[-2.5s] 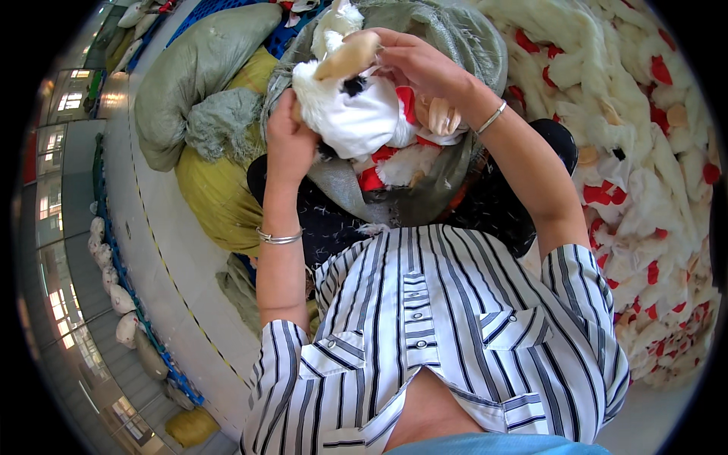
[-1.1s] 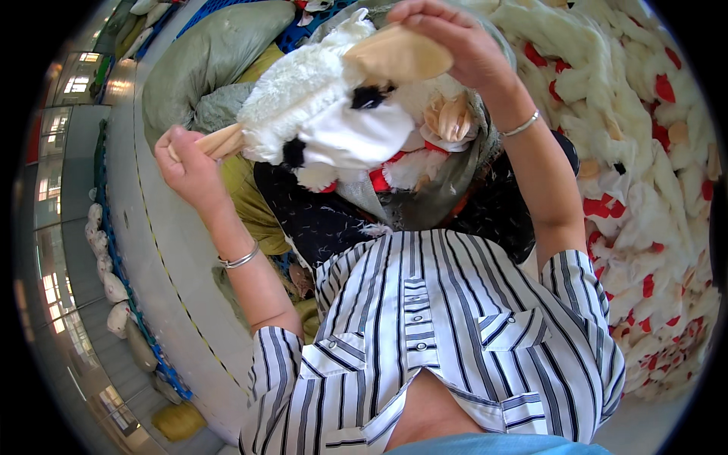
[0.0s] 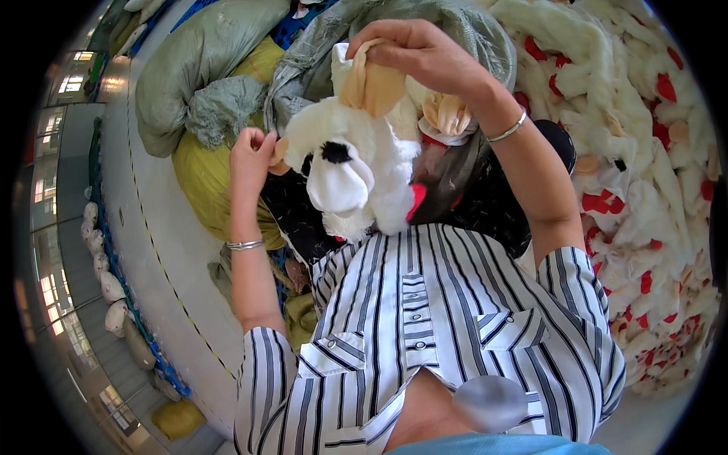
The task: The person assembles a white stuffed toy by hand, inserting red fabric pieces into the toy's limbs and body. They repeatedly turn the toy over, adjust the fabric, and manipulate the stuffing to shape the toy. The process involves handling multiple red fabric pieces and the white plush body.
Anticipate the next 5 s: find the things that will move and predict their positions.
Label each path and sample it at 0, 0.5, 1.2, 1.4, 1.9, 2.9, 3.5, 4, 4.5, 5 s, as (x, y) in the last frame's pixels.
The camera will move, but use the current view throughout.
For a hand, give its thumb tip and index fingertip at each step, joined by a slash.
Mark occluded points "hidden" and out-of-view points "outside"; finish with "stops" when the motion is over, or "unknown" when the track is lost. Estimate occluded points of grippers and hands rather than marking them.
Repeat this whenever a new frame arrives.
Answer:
white plush lamb skin with red paws: (355, 165) (365, 162) (349, 154) (338, 155) (348, 152) (385, 161) (383, 152) (389, 159) (383, 144) (381, 135)
left hand: (270, 133)/(261, 142) (328, 97)/(343, 106) (282, 97)/(307, 94) (266, 100)/(291, 90) (286, 101)/(301, 99) (344, 125)/(344, 120) (282, 150)/(277, 135) (325, 148)/(333, 141) (223, 163)/(236, 150) (223, 150)/(228, 138)
right hand: (371, 56)/(353, 60) (363, 58)/(364, 50) (355, 75)/(365, 75) (343, 102)/(350, 101) (346, 95)/(355, 117) (395, 112)/(394, 105) (416, 81)/(417, 84) (389, 107)/(399, 99) (499, 54)/(486, 50) (525, 62)/(512, 62)

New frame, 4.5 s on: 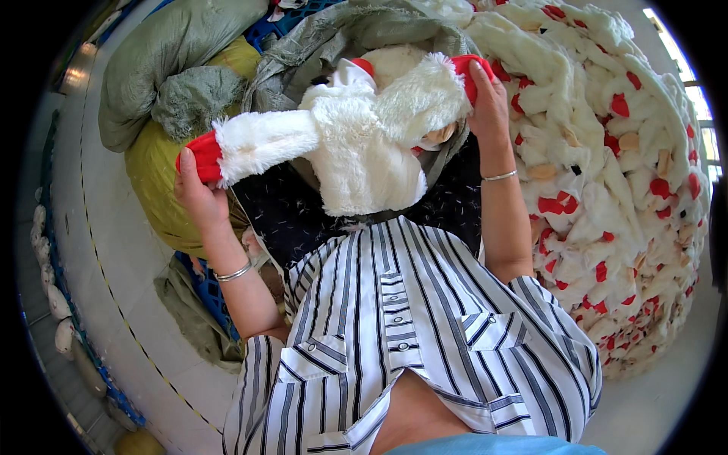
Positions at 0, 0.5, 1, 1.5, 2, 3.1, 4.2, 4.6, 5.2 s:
white plush lamb skin with red paws: (358, 142) (358, 132) (360, 90) (419, 27) hidden hidden hidden hidden hidden
white plush lamb skin with red paws: (428, 108) (428, 108) (428, 108) (428, 108) (388, 129) (336, 160) (364, 163) (347, 181) (355, 181)
left hand: (184, 154)/(197, 142) (184, 141)/(191, 129) (233, 81)/(246, 60) (282, 133)/(292, 128) (308, 144)/(318, 141) (293, 94)/(286, 84) (164, 177)/(172, 171) (253, 177)/(257, 184) (351, 160)/(346, 153)
right hand: (473, 65)/(461, 61) (498, 73)/(485, 73) (429, 74)/(397, 61) outside (402, 139)/(406, 128) (363, 143)/(359, 121) (545, 77)/(537, 58) (455, 118)/(453, 127) (432, 75)/(432, 64)

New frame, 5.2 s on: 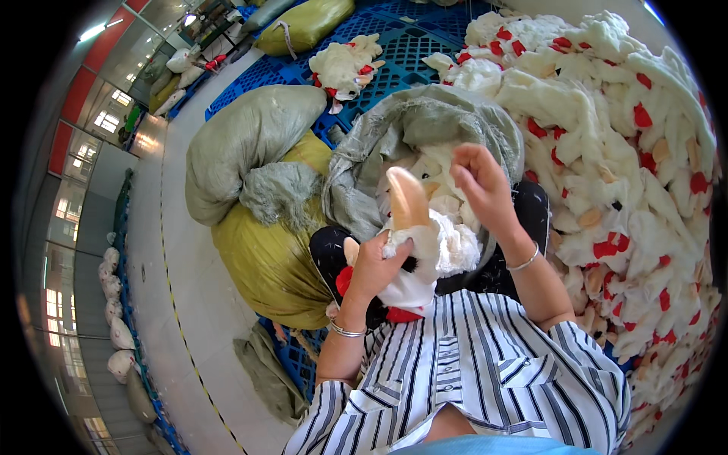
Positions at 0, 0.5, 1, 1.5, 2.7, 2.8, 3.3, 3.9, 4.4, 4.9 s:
white plush lamb skin with red paws: (419, 259) (409, 265) (404, 260) (396, 267) (405, 250) (412, 246) (425, 221) (428, 217) (428, 221) (435, 215)
left hand: (410, 244)/(407, 238) (402, 223)/(411, 226) (394, 227)/(405, 226) (397, 223)/(411, 221) (375, 219)/(388, 213) (365, 216)/(374, 212) (399, 207)/(397, 201) (426, 224)/(425, 210) (411, 188)/(409, 185) (435, 205)/(433, 198)
right hand: (457, 167)/(455, 157) (409, 252)/(412, 243) (409, 271)/(412, 250) (407, 252)/(425, 254) (430, 250)/(427, 264) (474, 224)/(463, 236) (460, 198)/(454, 200) (458, 209)/(456, 199) (436, 221)/(440, 223) (437, 192)/(441, 182)

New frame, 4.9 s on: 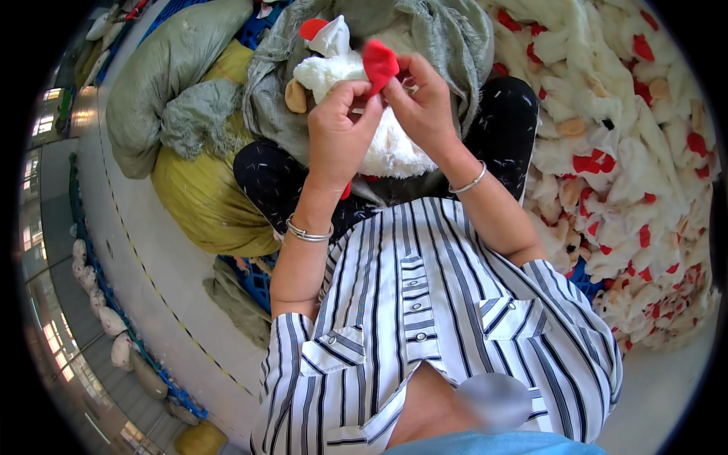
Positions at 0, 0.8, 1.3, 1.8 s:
left hand: (379, 99)/(376, 90) (364, 104)/(359, 92) (343, 98)/(337, 88) (312, 143)/(310, 129)
right hand: (381, 82)/(387, 69) (386, 81)/(375, 59) (381, 82)/(362, 60) (504, 24)/(494, 17)

